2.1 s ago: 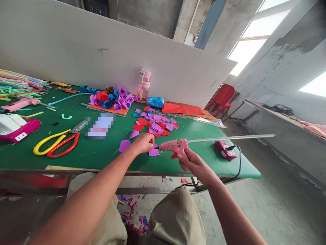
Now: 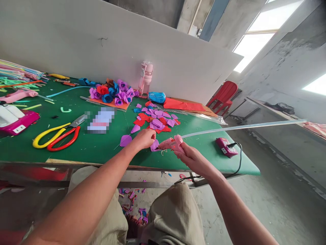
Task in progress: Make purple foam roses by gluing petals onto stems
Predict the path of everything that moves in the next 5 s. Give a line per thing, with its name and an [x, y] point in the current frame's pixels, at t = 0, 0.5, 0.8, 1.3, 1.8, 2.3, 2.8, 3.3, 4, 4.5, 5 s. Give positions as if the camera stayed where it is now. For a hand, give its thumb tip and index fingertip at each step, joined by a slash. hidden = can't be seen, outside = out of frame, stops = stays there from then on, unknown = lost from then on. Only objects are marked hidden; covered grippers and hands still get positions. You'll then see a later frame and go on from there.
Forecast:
pink hot glue gun: [173, 144] [176, 144] [177, 144] [175, 144] [177, 144] [175, 145] [172, 145] [177, 146] [182, 142] [192, 142] [194, 145]
left hand: [151, 140]/[155, 142] [151, 140]/[155, 142] [152, 140]/[155, 142] [152, 140]/[155, 142] [152, 140]/[154, 142] [152, 140]/[155, 142] [151, 140]/[155, 142] [152, 140]/[155, 142] [152, 140]/[154, 142] [154, 139]/[155, 141] [126, 125]/[128, 127]
right hand: [175, 151]/[181, 155] [179, 150]/[180, 154] [180, 150]/[180, 153] [178, 150]/[177, 151] [180, 150]/[181, 153] [178, 152]/[177, 152] [174, 152]/[175, 155] [180, 153]/[179, 153] [183, 148]/[184, 152] [192, 145]/[195, 152] unknown

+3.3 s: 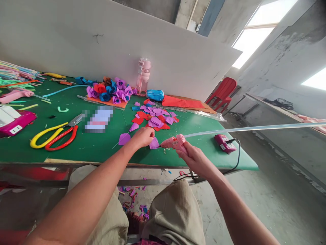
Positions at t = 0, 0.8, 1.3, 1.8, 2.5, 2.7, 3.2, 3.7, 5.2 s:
pink hot glue gun: [176, 143] [180, 139] [191, 139] [192, 142] stops
purple foam petal: [154, 144] [154, 144] [154, 144] [154, 144] [155, 142] [160, 136] [177, 128] stops
purple foam rose on wire stem: [134, 127] [134, 127] [134, 127] [134, 127] [134, 127] [140, 111] [160, 117] [163, 120] [170, 123]
left hand: [151, 138]/[153, 140] [151, 138]/[153, 140] [153, 137]/[154, 139] [124, 124]/[126, 125] [123, 134]/[124, 136] [132, 124]/[130, 128] [155, 129]/[153, 131] [161, 135]/[158, 136] [164, 138]/[161, 138]
right hand: [179, 150]/[177, 151] [181, 145]/[182, 149] [191, 142]/[194, 149] unknown

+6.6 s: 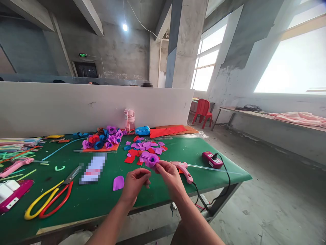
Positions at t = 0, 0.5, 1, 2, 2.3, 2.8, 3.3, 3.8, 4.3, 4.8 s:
left hand: [152, 173]/[151, 174] [152, 173]/[151, 175] [154, 175]/[153, 176] [144, 165]/[146, 170] [150, 171]/[149, 173] [153, 173]/[152, 174] [152, 172]/[154, 168] [158, 173]/[158, 169] [156, 169]/[155, 167] [154, 169]/[151, 167]
right hand: [155, 163]/[152, 168] [157, 163]/[157, 173] [156, 165]/[153, 166] [154, 174]/[153, 171] [152, 175]/[152, 172] [152, 175]/[153, 174] [157, 173]/[156, 171] [159, 173]/[159, 173] [166, 171]/[165, 174] [185, 174]/[190, 176]

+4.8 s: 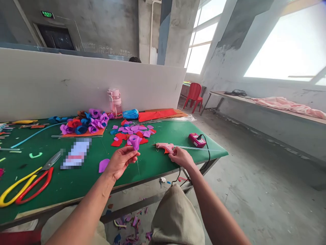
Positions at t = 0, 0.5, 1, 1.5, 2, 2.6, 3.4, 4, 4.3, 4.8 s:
pink hot glue gun: [167, 148] [163, 141] [154, 142] [150, 146] [149, 147] [148, 147] [150, 146] [151, 146] [149, 146] [152, 146]
purple foam rose on wire stem: [134, 142] [128, 140] [128, 141] [127, 141] [128, 141] stops
left hand: [138, 152]/[136, 150] [131, 149]/[130, 147] stops
right hand: [170, 155]/[174, 156] [164, 142]/[158, 144] [154, 148]/[150, 152] [149, 155]/[148, 157] [147, 155]/[145, 152] [147, 154]/[145, 151] [149, 154]/[147, 150] [150, 154]/[148, 152] [149, 154]/[147, 149] [152, 154]/[150, 151]

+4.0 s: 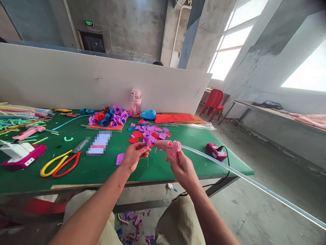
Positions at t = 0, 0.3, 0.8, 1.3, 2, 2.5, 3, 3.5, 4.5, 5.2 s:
pink hot glue gun: [170, 148] [168, 148] [171, 148] [170, 151] [166, 151] [166, 151] [166, 151] [166, 149] [187, 149] [182, 156]
purple foam rose on wire stem: [148, 139] [149, 139] [149, 139] [150, 139] [150, 140] [149, 140] [150, 140] [150, 139] [149, 140] [145, 158]
left hand: [151, 147]/[149, 146] [151, 147]/[149, 146] [151, 147]/[149, 146] [152, 148]/[151, 148] [153, 149]/[151, 150] [153, 149]/[152, 150] [153, 150]/[152, 150] [153, 150]/[151, 149] [152, 149]/[151, 148] [151, 173]/[150, 168]
right hand: [170, 156]/[166, 153] [168, 155]/[166, 150] [171, 156]/[168, 153] [170, 159]/[167, 160] [168, 160]/[164, 158] [167, 159]/[163, 156] [167, 159]/[164, 155] [167, 159]/[164, 155] [184, 151]/[182, 154] [183, 155]/[185, 158]

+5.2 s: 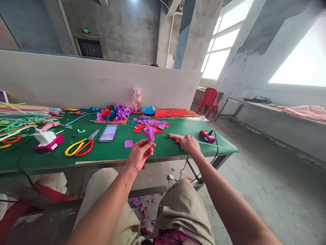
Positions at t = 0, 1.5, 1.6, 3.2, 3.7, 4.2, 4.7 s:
purple foam rose on wire stem: [149, 133] [160, 157] [159, 157] [163, 155] [166, 155] [163, 150] [158, 147]
left hand: [154, 142]/[153, 141] [164, 167]/[162, 165] [163, 166]/[160, 165] unknown
right hand: [179, 138]/[181, 141] [163, 176]/[159, 161] [163, 175]/[159, 161] [165, 167]/[164, 169] [168, 167]/[166, 169] [164, 164]/[162, 162] [164, 163]/[167, 159]

